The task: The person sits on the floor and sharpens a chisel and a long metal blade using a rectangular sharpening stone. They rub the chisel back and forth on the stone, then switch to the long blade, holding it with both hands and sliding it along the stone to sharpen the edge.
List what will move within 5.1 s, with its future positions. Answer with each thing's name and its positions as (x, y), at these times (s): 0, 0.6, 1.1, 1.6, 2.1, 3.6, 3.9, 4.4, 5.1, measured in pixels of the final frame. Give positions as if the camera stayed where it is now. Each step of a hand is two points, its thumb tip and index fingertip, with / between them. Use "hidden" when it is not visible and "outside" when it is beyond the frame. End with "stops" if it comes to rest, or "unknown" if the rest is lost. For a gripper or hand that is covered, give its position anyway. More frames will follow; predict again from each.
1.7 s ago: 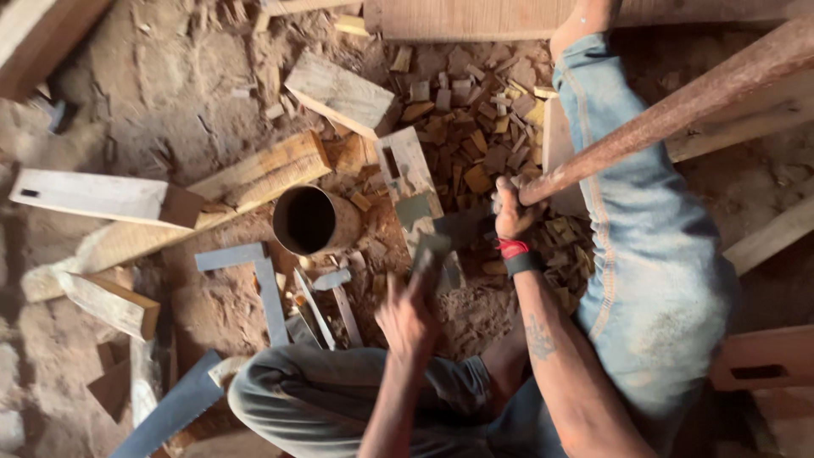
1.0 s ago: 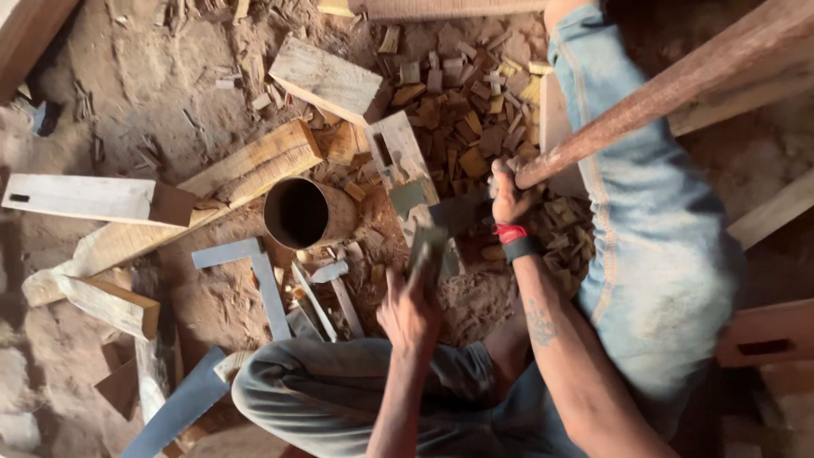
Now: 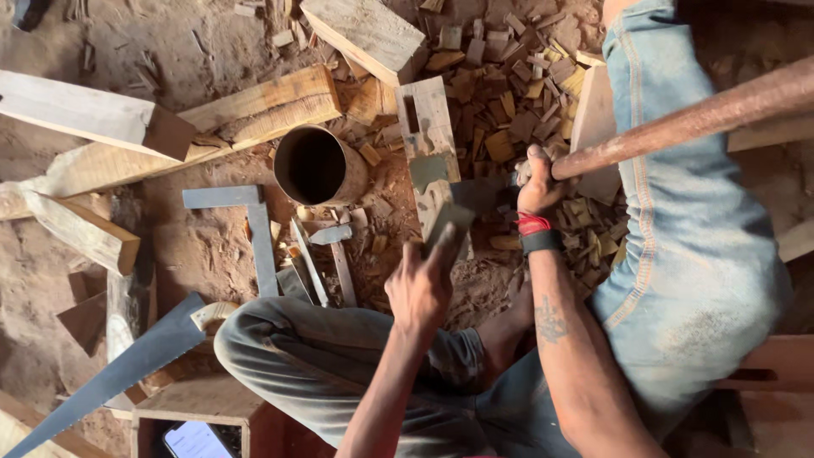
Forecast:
rectangular sharpening stone: (448, 232) (437, 199) (444, 234) (440, 198) (436, 209) (436, 208) (426, 186) (425, 238) (430, 228)
adze with long wooden handle: (630, 144) (634, 141) (635, 139) (632, 145) (633, 132) (634, 125) (633, 122) (643, 130) (629, 163)
left hand: (436, 232)/(448, 204) (433, 236)/(439, 210) (431, 237)/(446, 205) (428, 232)/(438, 205) (433, 232)/(437, 207) (424, 229)/(434, 201) (417, 228)/(429, 196) (418, 262)/(417, 236) (421, 251)/(428, 225)

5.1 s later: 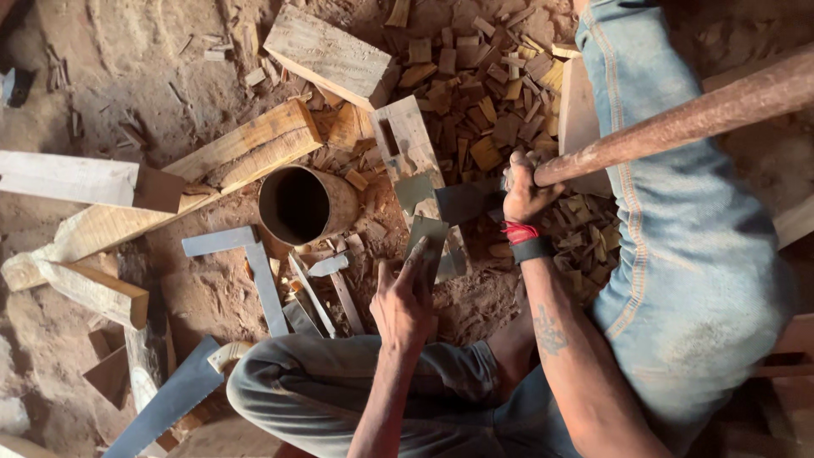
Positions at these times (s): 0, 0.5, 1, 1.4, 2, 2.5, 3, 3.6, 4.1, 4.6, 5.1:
rectangular sharpening stone: (425, 243) (426, 220) (428, 215) (431, 236) (423, 200) (432, 236) (429, 216) (427, 208) (428, 236) (428, 211) (422, 188)
left hand: (420, 267)/(422, 240) (416, 252)/(424, 227) (421, 243)/(426, 216) (418, 238)/(425, 214) (421, 242)/(424, 218) (419, 240)/(428, 213) (424, 230)/(430, 203) (416, 233)/(424, 209) stops

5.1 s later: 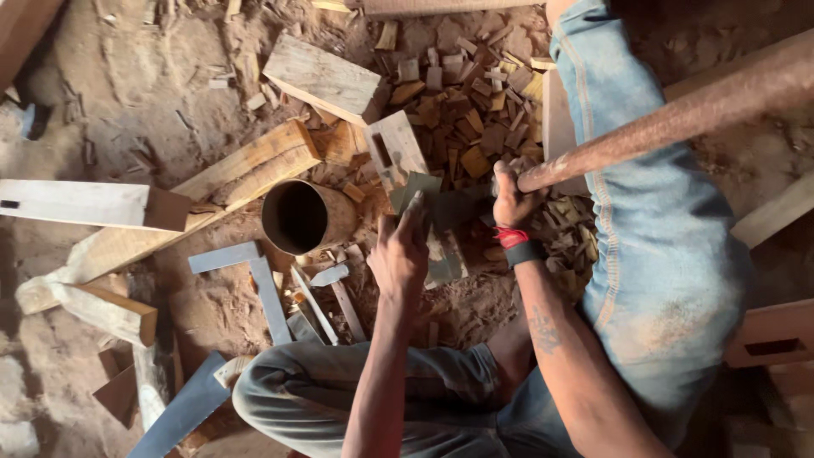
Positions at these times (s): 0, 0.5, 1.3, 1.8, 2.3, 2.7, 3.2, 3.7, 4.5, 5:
rectangular sharpening stone: (417, 198) (421, 208) (418, 213) (421, 242) (421, 208) (421, 205) (423, 222) (428, 250) (427, 247) (425, 238)
adze with long wooden handle: (610, 148) (608, 140) (608, 129) (613, 137) (609, 139) (608, 137) (613, 137) (612, 153) stops

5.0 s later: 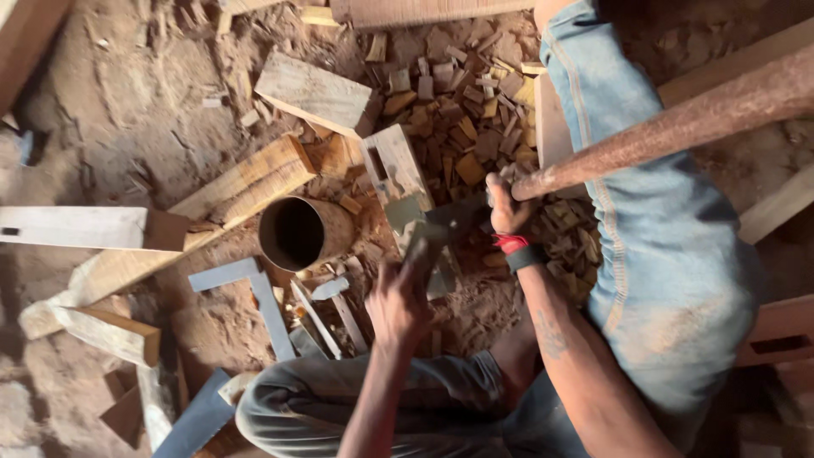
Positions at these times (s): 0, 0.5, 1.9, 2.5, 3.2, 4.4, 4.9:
rectangular sharpening stone: (425, 247) (419, 216) (424, 227) (425, 247) (423, 226) (417, 203) (422, 236)
left hand: (414, 254)/(422, 226) (408, 241)/(419, 216) (419, 248)/(424, 222) (414, 253)/(423, 229) (420, 241)/(425, 217) (414, 227)/(418, 203) (416, 244)/(421, 222)

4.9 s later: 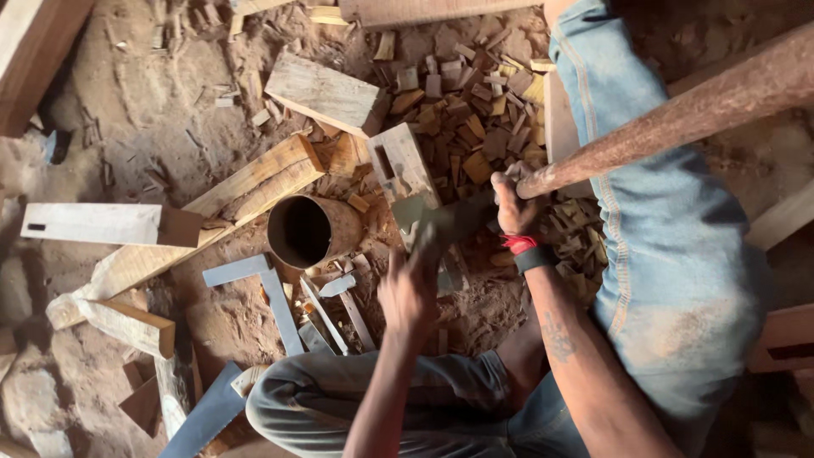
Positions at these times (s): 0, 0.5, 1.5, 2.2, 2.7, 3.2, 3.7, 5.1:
rectangular sharpening stone: (430, 234) (437, 249) (437, 199) (435, 246) (433, 232) (434, 196) (430, 183) (432, 254)
adze with long wooden handle: (610, 150) (611, 158) (611, 185) (612, 158) (615, 160) (616, 168) (615, 139) (608, 129)
left hand: (424, 242)/(429, 219) (423, 243)/(433, 217) (424, 229)/(439, 208) (422, 245)/(431, 222) (429, 233)/(433, 212) (426, 225)/(428, 207) (422, 220)/(428, 203) (423, 244)/(428, 220)
right hand: (497, 176)/(507, 187) (497, 175)/(507, 188) (498, 175)/(509, 187) (495, 172)/(508, 184) (495, 169)/(508, 184) (511, 168)/(517, 172) (494, 167)/(506, 179) (497, 170)/(508, 182)

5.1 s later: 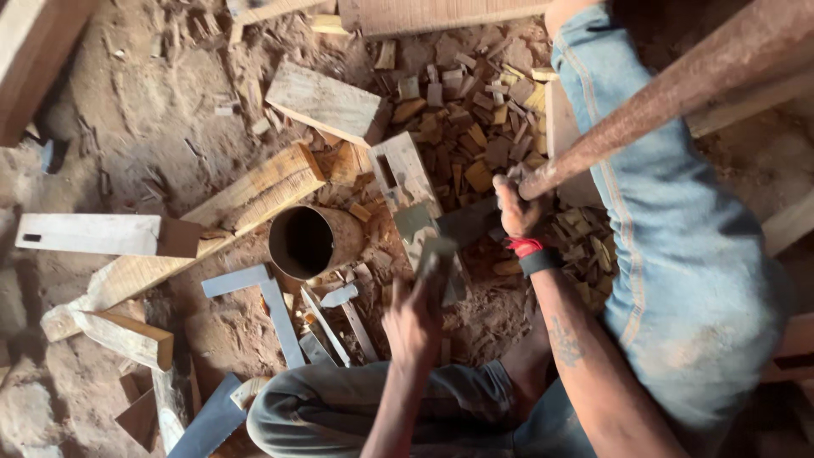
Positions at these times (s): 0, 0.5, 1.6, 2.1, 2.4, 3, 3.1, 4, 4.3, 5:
rectangular sharpening stone: (434, 262) (437, 246) (433, 242) (438, 266) (431, 227) (436, 257) (430, 208) (429, 208) (439, 214) (441, 267)
adze with long wooden handle: (608, 136) (603, 124) (597, 115) (603, 119) (600, 109) (604, 119) (604, 116) (601, 106) (612, 123) (596, 113)

